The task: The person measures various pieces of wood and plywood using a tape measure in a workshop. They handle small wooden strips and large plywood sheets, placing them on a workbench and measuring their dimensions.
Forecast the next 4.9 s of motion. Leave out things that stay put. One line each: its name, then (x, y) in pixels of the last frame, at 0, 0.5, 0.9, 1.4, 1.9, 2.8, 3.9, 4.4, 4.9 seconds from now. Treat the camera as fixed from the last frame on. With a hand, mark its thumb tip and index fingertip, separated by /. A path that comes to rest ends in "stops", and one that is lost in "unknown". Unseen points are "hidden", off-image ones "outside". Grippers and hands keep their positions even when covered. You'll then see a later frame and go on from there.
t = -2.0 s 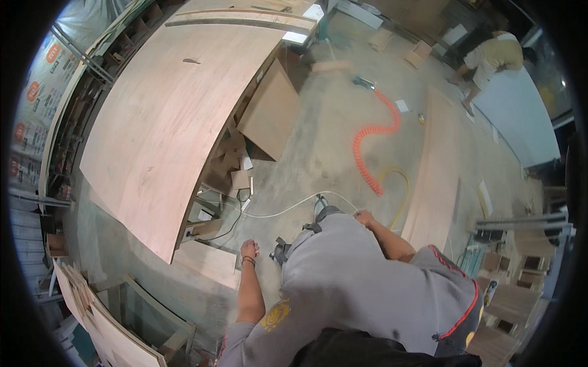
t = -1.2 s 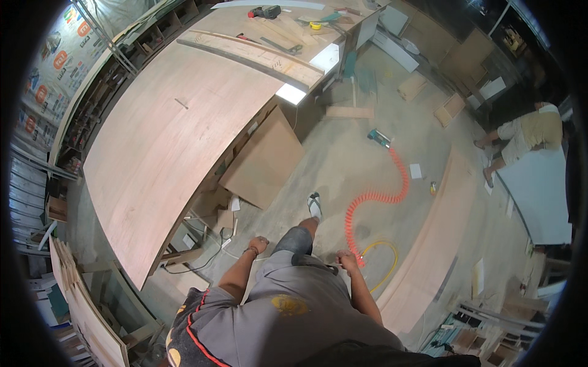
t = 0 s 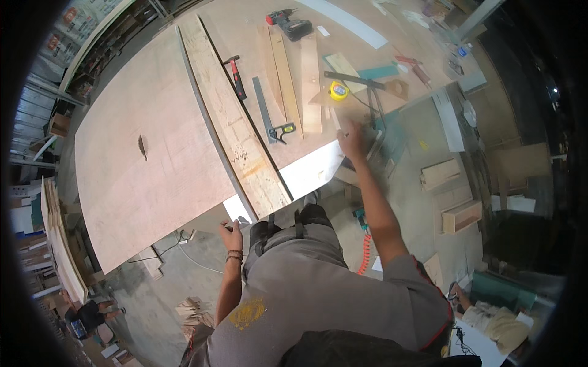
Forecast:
yellow tape measure: (338, 91) (334, 90) (322, 155) (357, 174) (345, 164) (321, 97) stops
pair of short wooden strips: (283, 81) (283, 81) (283, 81) (283, 81) (281, 72) (293, 110) (203, 99) (203, 133) (190, 143)
left hand: (237, 220)/(229, 220) (267, 194)/(264, 191) (313, 149)/(314, 158) (302, 120)/(303, 125) (298, 102)/(272, 97) (293, 126)/(303, 135) (170, 71)/(132, 65) (170, 109)/(139, 91) (148, 117)/(128, 97)
right hand: (342, 132)/(344, 118) (336, 101)/(329, 86) (320, 166)/(314, 144) (353, 182)/(350, 168) (344, 161)/(340, 154) (288, 108)/(286, 115) (269, 151)/(254, 123) (288, 192)/(270, 158) (276, 196)/(264, 164)

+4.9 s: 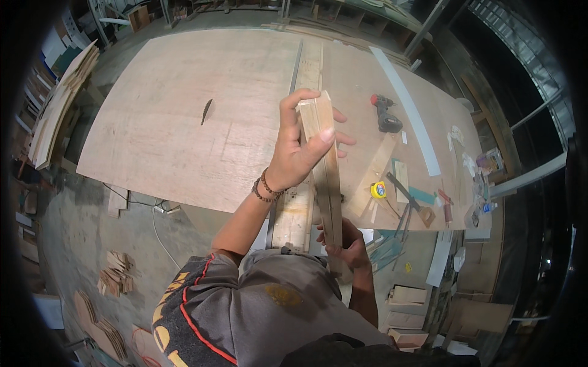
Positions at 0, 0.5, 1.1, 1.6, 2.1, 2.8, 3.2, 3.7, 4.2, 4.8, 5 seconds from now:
yellow tape measure: (379, 190) (379, 190) (379, 190) (379, 190) (379, 190) (375, 185) (331, 158) (350, 170) (398, 219) (325, 210) (326, 210)
pair of short wooden strips: (326, 174) (319, 183) (324, 192) (326, 187) (330, 185) (302, 176) (309, 174) (302, 174) (295, 171) (291, 163) (291, 165)
left hand: (332, 133)/(316, 91) (318, 128)/(306, 91) (316, 123)/(306, 96) (312, 117)/(299, 92) (329, 174)/(326, 170) (284, 140)/(287, 147) (298, 143)/(305, 146) (297, 141)/(300, 146) (289, 132)/(290, 139) (260, 135)/(285, 140) (260, 133)/(283, 137)
right hand: (326, 250)/(329, 219) (323, 246)/(327, 214) (323, 243)/(322, 212) (312, 235)/(314, 215) (311, 219)/(312, 196) (367, 185)/(380, 177) (323, 165)/(320, 146) (342, 184)/(344, 155) (390, 223)/(398, 208) (315, 203)/(315, 200) (316, 205)/(318, 200)

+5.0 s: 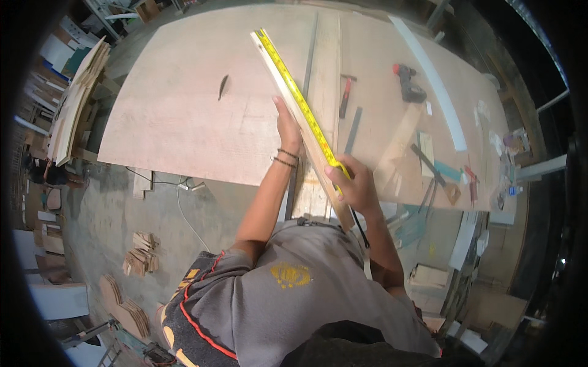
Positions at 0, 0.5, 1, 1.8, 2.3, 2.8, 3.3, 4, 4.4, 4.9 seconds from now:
yellow tape measure: (341, 175) (392, 216) (390, 221) (391, 217) (391, 217) (390, 218) (384, 223) (381, 224) (382, 226) (386, 224)
pair of short wooden strips: (303, 128) (265, 128) (266, 122) (267, 123) (265, 122) (265, 122) (265, 123) (265, 127) stops
left hand: (272, 99)/(298, 103) (200, 92)/(236, 84) (200, 90)/(235, 85) (201, 97)/(237, 88) (200, 97)/(238, 84) (200, 99)/(238, 84) (204, 97)/(240, 82) (207, 99)/(236, 89) stops
right hand: (330, 170)/(333, 165) (377, 224)/(385, 198) (376, 228)/(385, 201) (377, 224)/(386, 199) (376, 224)/(385, 199) (375, 224)/(384, 200) (368, 229)/(378, 203) (365, 229)/(376, 206) (367, 231)/(378, 208) (372, 230)/(382, 205)

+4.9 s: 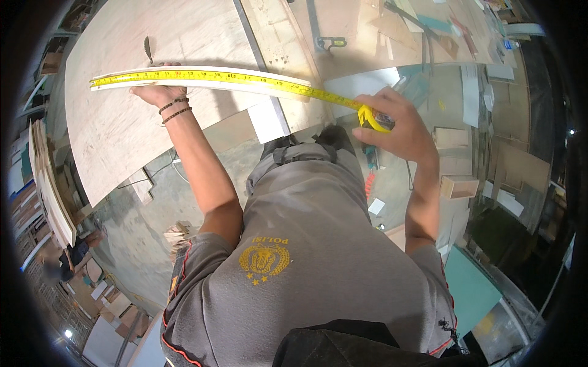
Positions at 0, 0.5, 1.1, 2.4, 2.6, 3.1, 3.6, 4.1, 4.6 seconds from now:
yellow tape measure: (374, 119) (375, 97) (376, 81) (366, 77) stops
left hand: (128, 98)/(150, 68) (122, 106)/(142, 74) (118, 116)/(137, 79) (120, 117)/(140, 84) (120, 118)/(140, 86) (119, 119)/(141, 85) (122, 112)/(141, 83) stops
right hand: (358, 134)/(360, 99) (364, 112)/(359, 81) (372, 95)/(361, 70) (362, 91)/(351, 66) stops

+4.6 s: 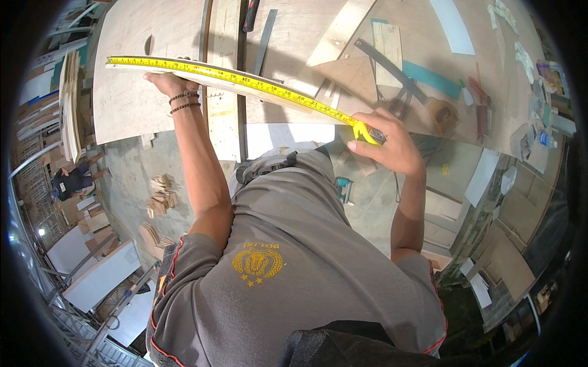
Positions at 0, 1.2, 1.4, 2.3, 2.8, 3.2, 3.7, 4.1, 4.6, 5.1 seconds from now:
yellow tape measure: (367, 133) (403, 127) (426, 142) (428, 119) (460, 104) (285, 126) (216, 136) (212, 149) (210, 156) (207, 155)
pair of short wooden strips: (215, 79) (306, 63) (348, 61) (418, 47) stops
long wooden saw fence with metal edge and white crosspiece: (224, 44) (224, 44) (224, 44) (224, 44) (224, 44) (224, 44) (224, 44) (241, 49) stops
left hand: (144, 80)/(169, 59) (260, 35)/(283, 39) (331, 24)/(333, 35) (373, 111)/(377, 96) (188, 120)/(189, 119) (239, 107)/(245, 100) (205, 125)/(216, 126) (207, 136)/(213, 130) (216, 140)/(218, 143) (215, 140)/(216, 142)
right hand: (354, 147)/(358, 116) (399, 127)/(397, 110) (430, 136)/(423, 123) (439, 107)/(426, 100) (463, 91)/(460, 87) (280, 109)/(280, 101) (214, 133)/(223, 116) (249, 138)/(262, 122) (251, 139)/(259, 134) (253, 138)/(263, 133)

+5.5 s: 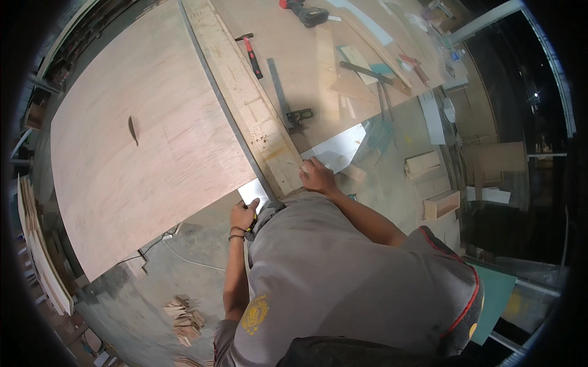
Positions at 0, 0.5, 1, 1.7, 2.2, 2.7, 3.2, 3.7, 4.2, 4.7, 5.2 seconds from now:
yellow tape measure: (252, 221) (249, 214) (247, 217) (224, 218) (156, 266) (110, 231) (103, 192) stops
long wooden saw fence with metal edge and white crosspiece: (237, 96) (237, 93) (238, 99) (247, 109) (247, 109) (247, 109) (247, 109) (229, 75) (238, 76) stops
left hand: (259, 200)/(251, 209) (264, 204)/(250, 208) (262, 208)/(249, 208) (233, 218)/(231, 194) (166, 262)/(168, 257) (115, 220)/(118, 223) (104, 189)/(105, 192) stops
right hand: (302, 173)/(305, 165) (305, 171)/(309, 164) (305, 173)/(308, 166) (226, 208)/(230, 206) (188, 220)/(192, 217) (217, 102)/(216, 108) (225, 93)/(228, 95) (249, 128)/(265, 120) (255, 121)/(271, 121) stops

